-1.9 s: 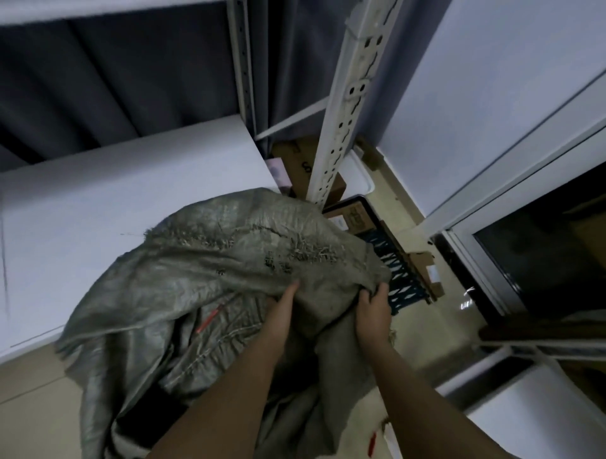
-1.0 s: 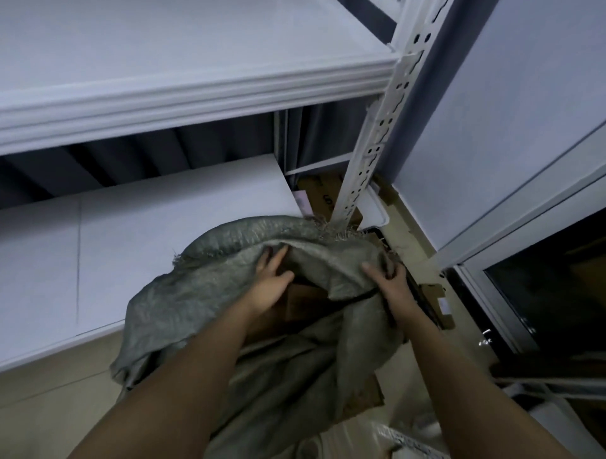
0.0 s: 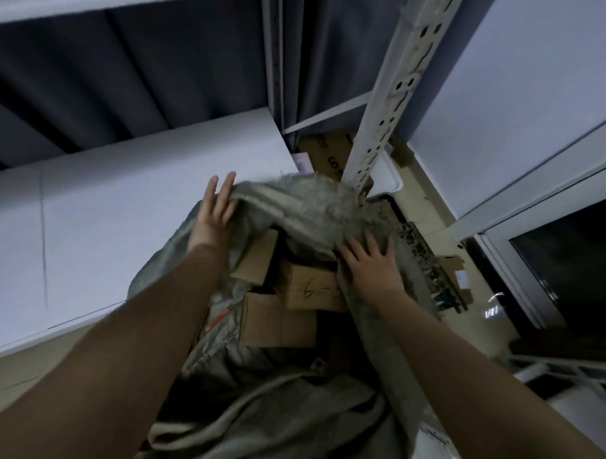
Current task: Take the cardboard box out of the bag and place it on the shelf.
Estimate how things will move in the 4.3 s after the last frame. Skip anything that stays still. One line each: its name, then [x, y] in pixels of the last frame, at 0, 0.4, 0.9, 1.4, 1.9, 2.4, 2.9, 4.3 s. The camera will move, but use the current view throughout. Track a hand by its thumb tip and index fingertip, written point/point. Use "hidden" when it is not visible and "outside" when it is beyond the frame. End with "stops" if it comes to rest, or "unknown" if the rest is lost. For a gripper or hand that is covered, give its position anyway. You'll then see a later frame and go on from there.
gray-green woven sack: [284, 364] [273, 358] [283, 360] [273, 394] stops
wide flat cardboard box marked 6-3: [314, 287] [314, 287] [337, 294] [348, 301] [330, 397] outside hidden hidden
left hand: [234, 244]/[247, 199] [267, 253]/[275, 234] [303, 301]/[328, 272] [299, 305]/[317, 267] [268, 411]/[273, 323] outside unknown
right hand: [343, 270]/[336, 235] [365, 265]/[363, 228] [397, 325]/[386, 285] [376, 324]/[386, 272] [402, 351]/[418, 301] [423, 426]/[393, 433] unknown

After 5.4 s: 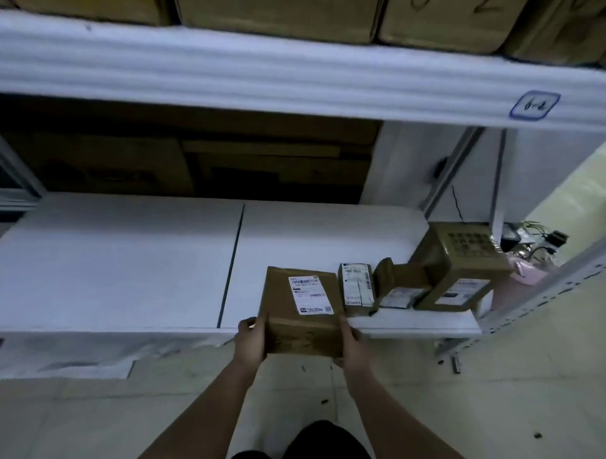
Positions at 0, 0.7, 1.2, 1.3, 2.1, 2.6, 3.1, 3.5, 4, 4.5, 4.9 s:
wide flat cardboard box marked 6-3: [302, 310] [304, 295] [305, 289] [307, 289] [281, 239] hidden hidden hidden hidden hidden hidden
left hand: [264, 310]/[263, 319] [276, 310]/[270, 306] [282, 309]/[275, 307] [283, 308]/[276, 306] [21, 315]/[48, 339] unknown
right hand: [340, 315]/[339, 326] [342, 323]/[343, 316] [347, 321]/[349, 318] [350, 320]/[349, 321] [205, 295]/[195, 302] unknown

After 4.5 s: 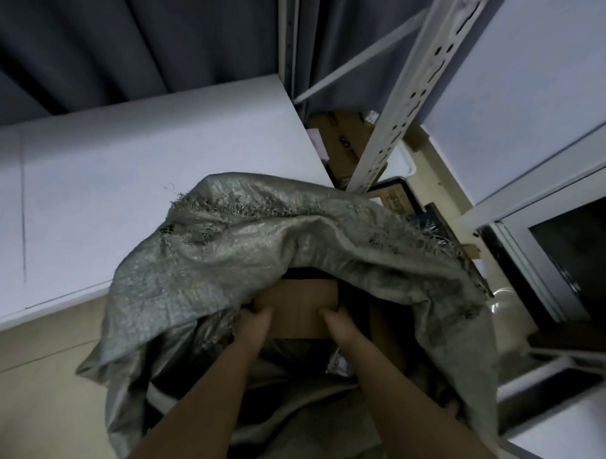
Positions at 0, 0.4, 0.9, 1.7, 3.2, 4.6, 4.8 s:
small cardboard box marked 6-3: [296, 308] [309, 354] [342, 371] [556, 293] hidden hidden hidden
left hand: [269, 305]/[252, 300] [243, 305]/[235, 327] [219, 298]/[231, 325] unknown
right hand: [321, 310]/[333, 309] [374, 310]/[371, 323] [465, 321]/[443, 326] unknown

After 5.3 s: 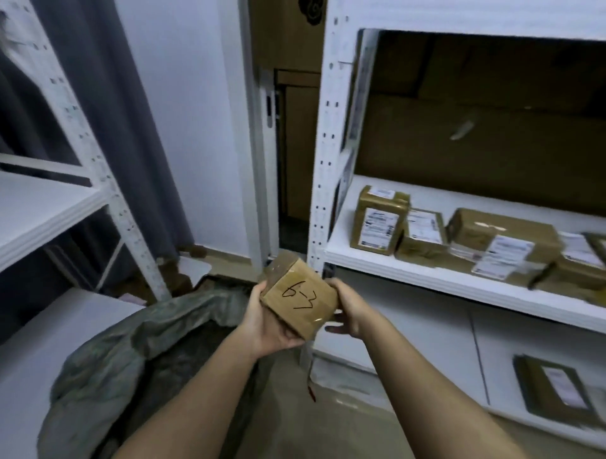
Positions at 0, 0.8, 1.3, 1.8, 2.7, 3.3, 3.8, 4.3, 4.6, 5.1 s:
small cardboard box marked 6-3: [298, 295] [553, 390] [589, 398] [572, 409] [500, 382] [498, 373] [499, 372] stops
left hand: [272, 279]/[305, 295] [586, 343]/[593, 389] outside [596, 379]/[600, 399] [503, 389]/[505, 388] [502, 379]/[495, 375] [504, 384]/[499, 380] [510, 387]/[501, 382] [506, 394]/[494, 390] [529, 376]/[540, 378]
right hand: [319, 282]/[315, 295] outside/[605, 387] outside outside/[604, 400] [535, 396]/[533, 383] [521, 397]/[526, 376] [523, 397]/[527, 375] [525, 398]/[527, 376] [559, 400]/[554, 390] [559, 380]/[544, 374]

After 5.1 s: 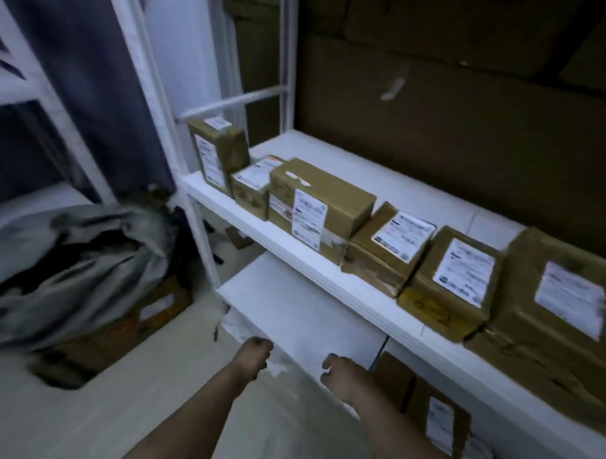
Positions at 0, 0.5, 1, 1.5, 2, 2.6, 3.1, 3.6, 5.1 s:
long narrow cardboard box with blue-and-white label: hidden hidden [118, 245] [118, 245] [118, 245] [124, 258] [89, 250] [28, 208] outside
left hand: [269, 345]/[270, 348] [75, 277]/[78, 285] outside/[5, 255] [53, 232]/[59, 238] [108, 250]/[108, 256] [119, 275]/[109, 271] [75, 244]/[74, 257] [10, 200]/[18, 215] outside
right hand: [321, 370]/[323, 363] [154, 284]/[164, 281] [56, 251]/[69, 254] [83, 231]/[101, 230] [124, 243]/[144, 238] [132, 246]/[147, 252] [103, 243]/[102, 250] [39, 194]/[50, 215] [8, 110]/[19, 114]

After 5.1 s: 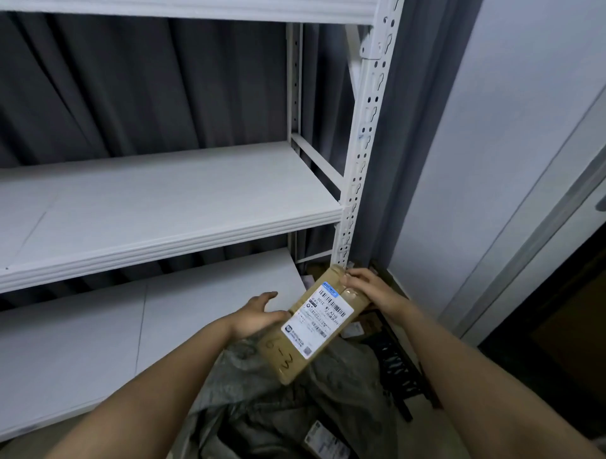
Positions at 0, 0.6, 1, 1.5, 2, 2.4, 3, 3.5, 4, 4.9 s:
long narrow cardboard box with blue-and-white label: [312, 324] [343, 354] outside hidden hidden hidden outside outside outside outside
left hand: [291, 311]/[279, 290] [336, 360]/[333, 352] outside outside unknown
right hand: [340, 280]/[341, 275] [371, 330]/[371, 323] outside unknown

